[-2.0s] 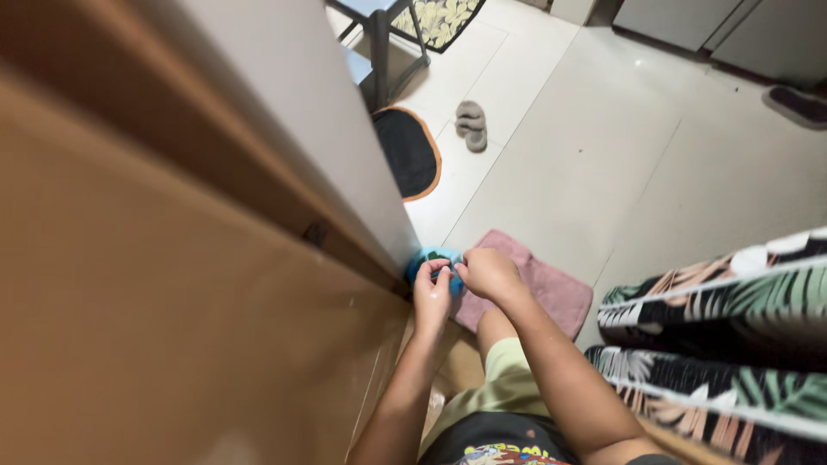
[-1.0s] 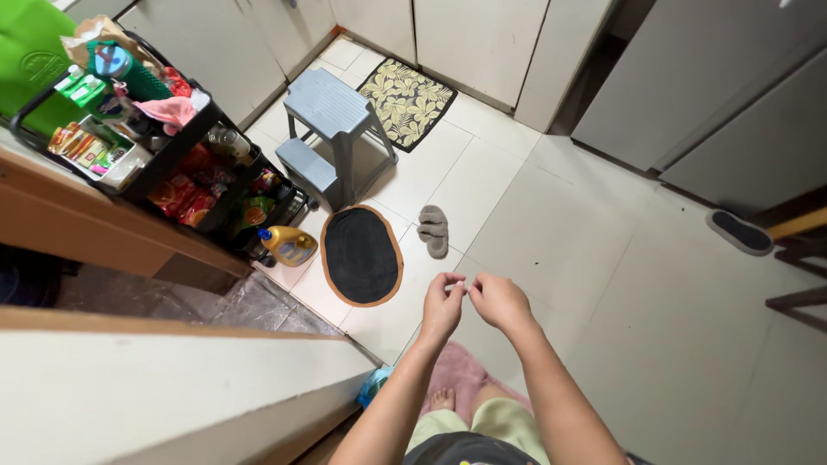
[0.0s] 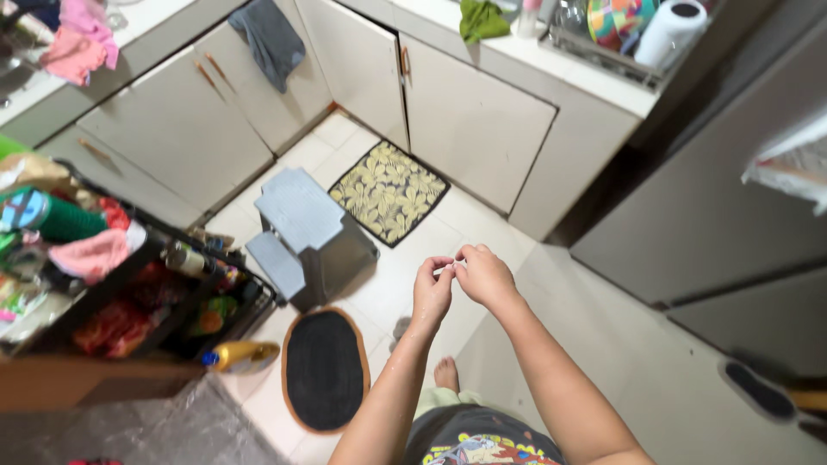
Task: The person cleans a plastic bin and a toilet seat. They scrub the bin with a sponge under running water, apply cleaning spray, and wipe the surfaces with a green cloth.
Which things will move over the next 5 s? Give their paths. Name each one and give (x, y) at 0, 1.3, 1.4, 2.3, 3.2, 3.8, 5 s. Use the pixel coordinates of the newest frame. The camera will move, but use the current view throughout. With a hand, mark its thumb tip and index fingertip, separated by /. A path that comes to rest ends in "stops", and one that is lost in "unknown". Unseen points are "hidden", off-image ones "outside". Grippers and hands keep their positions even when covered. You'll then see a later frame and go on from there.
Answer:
green cloth: (482, 21) outside outside (478, 117) (441, 339) outside outside
small white plastic piece: (448, 266) (488, 70) (489, 68) hidden hidden hidden hidden
left hand: (450, 268)/(450, 263) (492, 65)/(491, 66) (492, 62)/(491, 63) (464, 174)/(476, 185) (439, 353)/(431, 350) outside outside
right hand: (456, 266)/(461, 260) (503, 14)/(503, 7) outside (457, 158)/(445, 164) (421, 332)/(427, 349) (387, 464)/outside outside

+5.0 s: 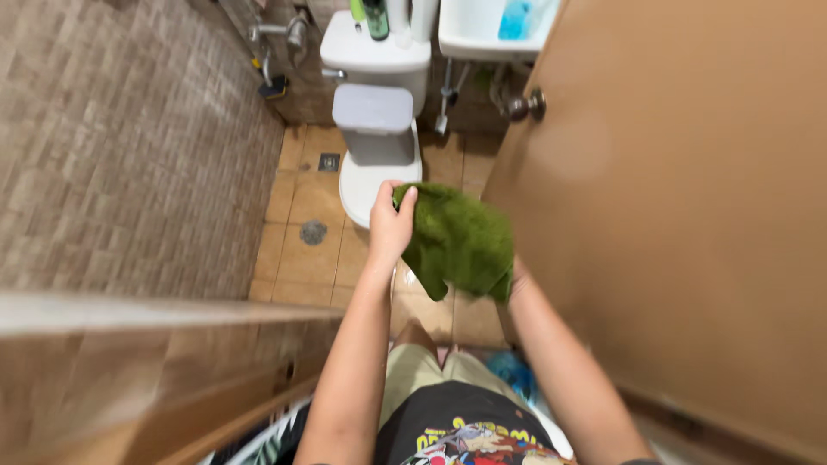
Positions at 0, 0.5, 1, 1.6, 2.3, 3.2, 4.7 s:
green cloth: (457, 242) (462, 175) (460, 129) (448, 112) (463, 39) (454, 25) (429, 19)
gray bin lid with hinged white rim: (372, 107) (372, 107) (372, 107) (391, 95) (388, 43) (405, 29) (411, 17)
small white plastic piece: hidden (399, 180) (382, 147) hidden hidden hidden hidden
left hand: (415, 193)/(405, 189) (411, 176)/(407, 177) (389, 142)/(387, 142) (353, 90)/(340, 90) (358, 64)/(353, 39) (394, 59)/(393, 10) (402, 33)/(393, 4)
right hand: (475, 219)/(455, 228) (478, 155)/(452, 154) (468, 105)/(454, 110) (448, 95)/(437, 104) (455, 43)/(457, 38) (436, 13)/outside (408, 46)/(419, 6)

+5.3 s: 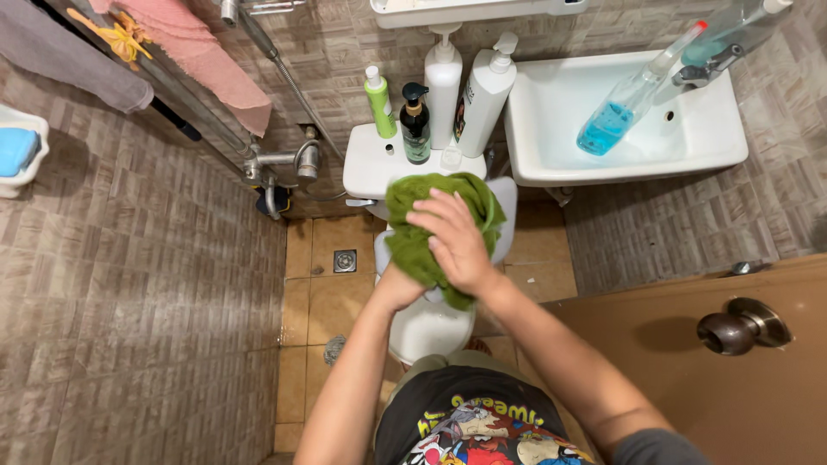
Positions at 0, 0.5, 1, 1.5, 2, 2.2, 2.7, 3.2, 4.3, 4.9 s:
green cloth: (439, 230) (464, 228) (462, 222) (487, 230) (521, 227) (553, 192) (454, 194) (434, 200) (453, 195) (449, 200)
gray bin lid with hinged white rim: (465, 226) (419, 212) (426, 206) (420, 209) (436, 215) (420, 207) (410, 243) (400, 245) (433, 277) (416, 249)
left hand: (448, 269)/(442, 227) (420, 250)/(402, 215) (426, 236)/(417, 214) (444, 245)/(439, 214) (370, 213)/(360, 208) (383, 219)/(370, 211) (425, 230)/(417, 230) (417, 237)/(415, 230) (438, 223)/(447, 240) (391, 240)/(408, 260)
right hand: (435, 234)/(419, 213) (443, 236)/(444, 218) (441, 228)/(462, 200) (487, 224)/(487, 208) (525, 215)/(523, 203) (529, 207)/(548, 190) (433, 211)/(441, 186) (441, 204)/(444, 190) (456, 201)/(464, 194) (441, 206)/(444, 173)

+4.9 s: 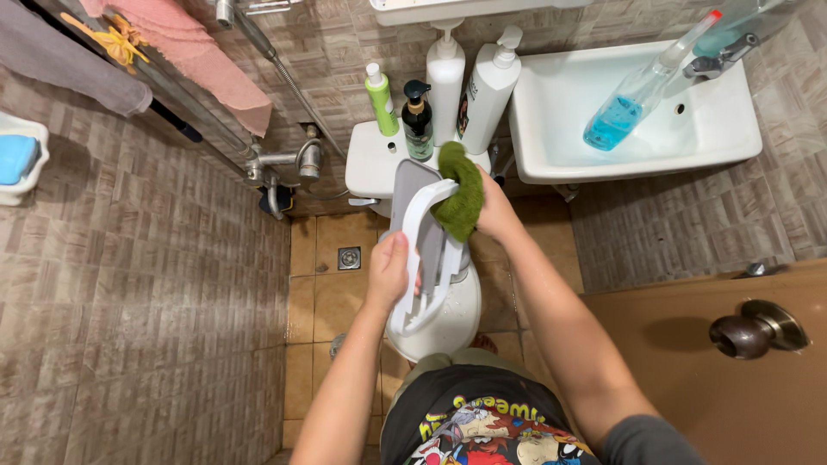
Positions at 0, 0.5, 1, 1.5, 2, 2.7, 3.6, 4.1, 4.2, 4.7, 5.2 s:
green cloth: (459, 194) (443, 191) (457, 221) (466, 201) (440, 209) (497, 199) (563, 193) (471, 215) (491, 203) (479, 200) (434, 262)
gray bin lid with hinged white rim: (424, 243) (441, 239) (405, 246) (423, 250) (439, 253) (427, 234) (421, 217) (447, 214) (439, 220) (433, 228) (426, 208)
left hand: (399, 233)/(415, 253) (413, 210)/(420, 234) (387, 217)/(403, 235) (397, 220)/(416, 235) (414, 201)/(421, 216) (348, 189)/(373, 196) (346, 214)/(365, 223) (395, 215)/(409, 211) (391, 217)/(408, 214) (387, 227)/(398, 223) (366, 216)/(381, 211)
right hand: (450, 200)/(454, 167) (451, 198)/(446, 194) (464, 223)/(467, 207) (465, 208)/(473, 191) (449, 214)/(444, 205) (500, 188)/(512, 163) (562, 180)/(556, 170) (445, 228)/(442, 216) (465, 204)/(469, 190) (467, 204)/(469, 188) (438, 277)/(430, 276)

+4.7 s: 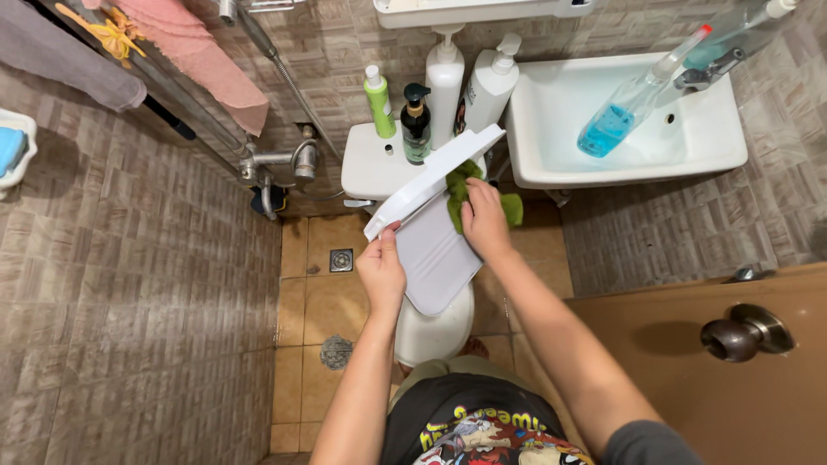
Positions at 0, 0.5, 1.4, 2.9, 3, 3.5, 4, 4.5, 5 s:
green cloth: (478, 199) (435, 264) (453, 239) (547, 246) (551, 245) (535, 175) (470, 207) (501, 240) (563, 263)
gray bin lid with hinged white rim: (433, 230) (425, 209) (418, 221) (482, 238) (486, 242) (450, 244) (447, 249) (463, 216) (549, 167)
left hand: (386, 231)/(397, 226) (364, 220)/(379, 214) (363, 228)/(376, 223) (429, 221)/(408, 184) (433, 237)/(435, 202) (440, 241)/(440, 229) (448, 254)/(452, 246) (477, 238)/(475, 244) (552, 112)/(541, 114)
right hand: (466, 203)/(467, 187) (440, 279)/(432, 278) (453, 252)/(445, 243) (524, 224)/(520, 195) (532, 214)/(525, 192) (517, 163)/(535, 160) (445, 233)/(444, 198) (507, 212)/(502, 207) (582, 234)/(578, 224)

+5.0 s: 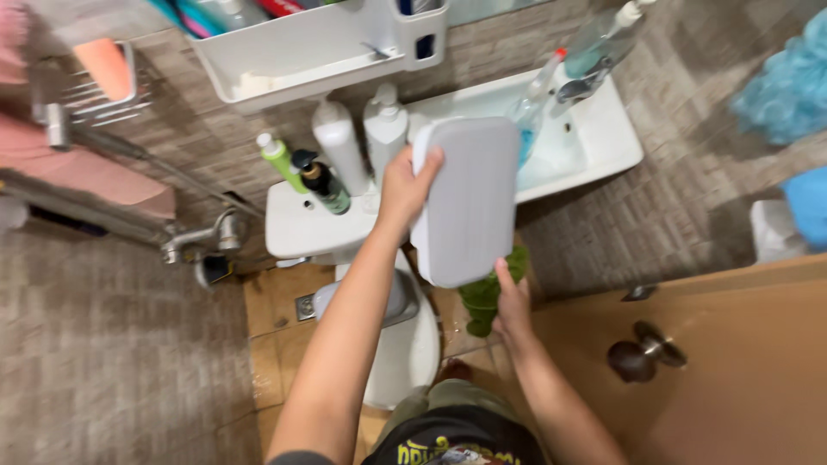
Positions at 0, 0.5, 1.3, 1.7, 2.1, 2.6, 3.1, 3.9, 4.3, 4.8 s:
green cloth: (491, 292) (473, 265) (455, 277) (385, 271) (312, 252) (335, 250) (328, 265) (344, 234) (365, 283) (342, 290)
gray bin lid with hinged white rim: (465, 200) (450, 186) (447, 146) stops
gray plastic bin: (362, 302) (362, 302) (362, 302) (312, 258) (305, 248) (292, 256) (306, 253) (304, 259) (310, 278) (307, 280)
left hand: (442, 156)/(437, 157) (441, 187)/(391, 174) (380, 245)/(374, 239) (316, 297)/(285, 262) (302, 278)/(263, 249) (310, 284)/(270, 249) (315, 295)/(272, 253) (327, 296)/(282, 264) (294, 280)/(274, 273) (293, 279)/(257, 296)
right hand: (502, 262)/(500, 251) (506, 231)/(491, 226) (473, 259)/(474, 251) (390, 258)/(386, 252) (277, 273)/(271, 254) (309, 262)/(302, 241) (327, 291)/(306, 283) (341, 239)/(349, 227) (364, 262)/(371, 261) (342, 312)/(347, 291)

